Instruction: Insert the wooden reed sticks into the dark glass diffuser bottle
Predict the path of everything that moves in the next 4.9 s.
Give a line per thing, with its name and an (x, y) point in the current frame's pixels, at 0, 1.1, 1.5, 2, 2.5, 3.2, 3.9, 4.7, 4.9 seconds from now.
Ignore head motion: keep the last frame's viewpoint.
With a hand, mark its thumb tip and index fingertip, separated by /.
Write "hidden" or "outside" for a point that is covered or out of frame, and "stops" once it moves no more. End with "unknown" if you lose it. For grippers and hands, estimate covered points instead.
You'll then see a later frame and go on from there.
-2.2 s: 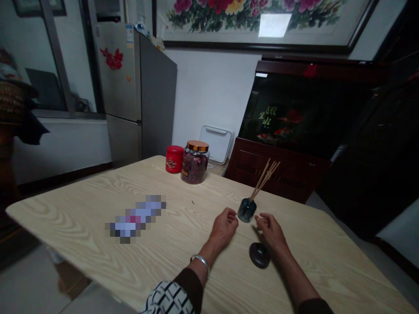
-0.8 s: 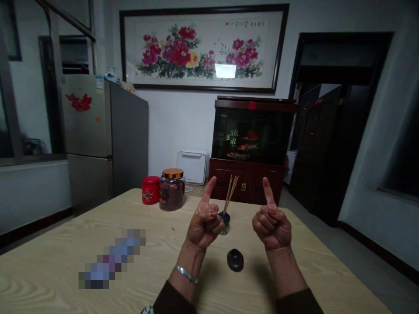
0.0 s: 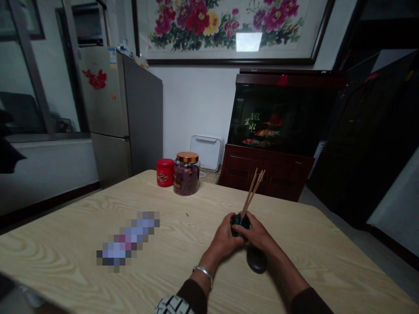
dark glass diffuser bottle: (240, 225) (242, 233) (242, 234) (242, 234) (243, 233) (242, 233) (243, 234) (249, 236) (249, 236)
round dark bottle cap: (257, 260) (257, 260) (269, 245) (246, 219) (244, 219) (244, 221) (245, 220) (252, 218) (252, 218)
bunch of wooden reed sticks: (252, 192) (274, 239) (295, 257) stops
left hand: (245, 241)/(238, 216) (249, 250)/(242, 225) (250, 250)/(242, 226) (251, 250)/(243, 227) (248, 250)/(243, 227) (250, 250)/(243, 227) (249, 251)/(244, 230) (243, 229)/(231, 245) (245, 188)/(237, 224)
right hand: (237, 222)/(239, 214) (273, 248)/(275, 243) (261, 250)/(260, 235) (244, 223)/(249, 215) (237, 223)/(245, 212) (246, 225)/(241, 203) (240, 226)/(240, 217) (283, 226)/(283, 257) (349, 186)/(335, 238)

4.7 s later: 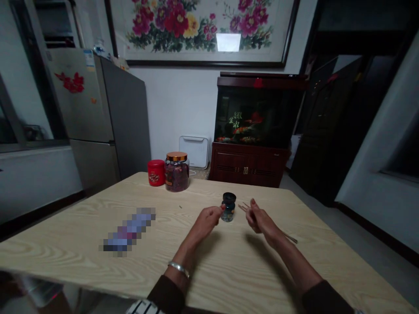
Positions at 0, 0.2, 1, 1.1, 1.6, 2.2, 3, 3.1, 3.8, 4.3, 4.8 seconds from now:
round dark bottle cap: (229, 198) (229, 198) (229, 198) (229, 198) (227, 196) (228, 197) (239, 187) (245, 201) (247, 235) stops
wooden reed stick: hidden hidden hidden hidden hidden hidden hidden hidden hidden (261, 208) (246, 174)
left hand: (223, 205)/(215, 219) (216, 171)/(214, 197) (203, 174)/(210, 201) (211, 185)/(217, 204) (235, 211)/(229, 202) (234, 214)/(228, 203) stops
right hand: (251, 199)/(252, 221) (279, 164)/(273, 196) (274, 178)/(271, 207) (258, 192)/(258, 212) (221, 196)/(232, 194) (225, 202)/(217, 188) (235, 194)/(237, 186) (241, 204)/(246, 197) (266, 217)/(266, 219) (263, 209)/(264, 211) (244, 176)/(248, 174)

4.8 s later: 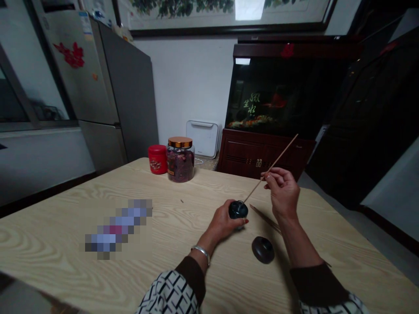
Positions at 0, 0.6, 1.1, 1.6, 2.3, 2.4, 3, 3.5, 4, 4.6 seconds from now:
wooden reed stick: (270, 169) (262, 172) (252, 178) (251, 178) (251, 178) (251, 178) (251, 178) (251, 178) (251, 178) hidden
wooden reed stick: hidden hidden hidden hidden (288, 205) (282, 185) (267, 179) (255, 183) (255, 183) hidden
right hand: (267, 173)/(272, 170) (257, 178)/(263, 173) (247, 189)/(251, 182) (275, 219)/(275, 219) (284, 187)/(285, 183) (287, 176)/(291, 172) (268, 178)/(273, 175) (274, 216)/(274, 215) (278, 225)/(278, 229) (278, 183)/(283, 184)

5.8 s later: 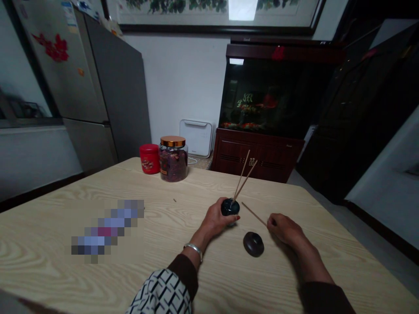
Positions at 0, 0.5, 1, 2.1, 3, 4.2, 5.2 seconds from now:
wooden reed stick: hidden (293, 189) (277, 178) hidden hidden hidden hidden
wooden reed stick: hidden hidden hidden (266, 226) (285, 184) (252, 180) (252, 180)
wooden reed stick: hidden hidden hidden hidden (265, 231) (268, 231) (279, 181)
right hand: (272, 224)/(270, 227) (290, 194)/(291, 194) (264, 184)/(266, 186) (272, 227)/(271, 229) (272, 188)/(276, 189) (271, 228)/(273, 230) (273, 185)/(283, 179)

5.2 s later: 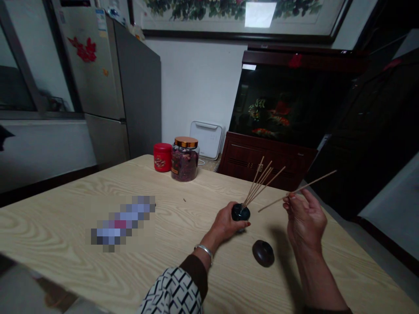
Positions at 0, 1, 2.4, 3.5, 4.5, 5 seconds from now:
dark glass diffuser bottle: (240, 214) (240, 214) (244, 202) (278, 246) (243, 202) (240, 216)
bunch of wooden reed sticks: hidden (258, 173) (258, 173) (258, 173) (258, 173) (260, 182)
left hand: (249, 225)/(241, 208) (250, 224)/(242, 208) (237, 216)/(235, 204) (232, 254)/(237, 160) (234, 216)/(232, 203) (246, 229)/(240, 210)
right hand: (290, 194)/(300, 188) (248, 208)/(252, 204) (244, 201)/(250, 191) (413, 261)/(355, 165) (240, 202)/(246, 192) (243, 204)/(240, 199)

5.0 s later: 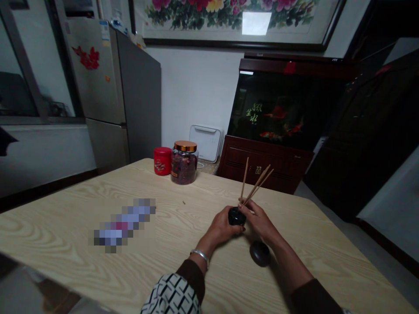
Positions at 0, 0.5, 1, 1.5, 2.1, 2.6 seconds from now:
round dark bottle cap: (260, 254) (260, 254) (260, 254) (261, 252) (241, 204) (241, 204)
bunch of wooden reed sticks: (255, 184) (297, 169) (268, 231) (264, 235) stops
right hand: (240, 206)/(238, 201) (285, 177)/(280, 184) (279, 239)/(281, 241) (262, 264)/(254, 243) (239, 207)/(245, 203) (240, 213)/(235, 201)

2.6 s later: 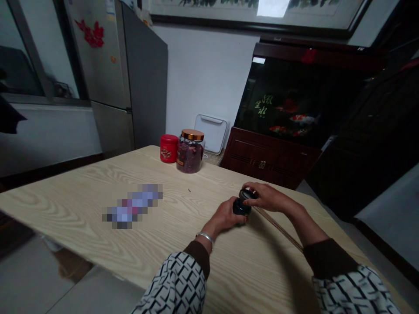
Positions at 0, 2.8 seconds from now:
right hand: (247, 203)/(242, 191) (310, 254)/(300, 235)

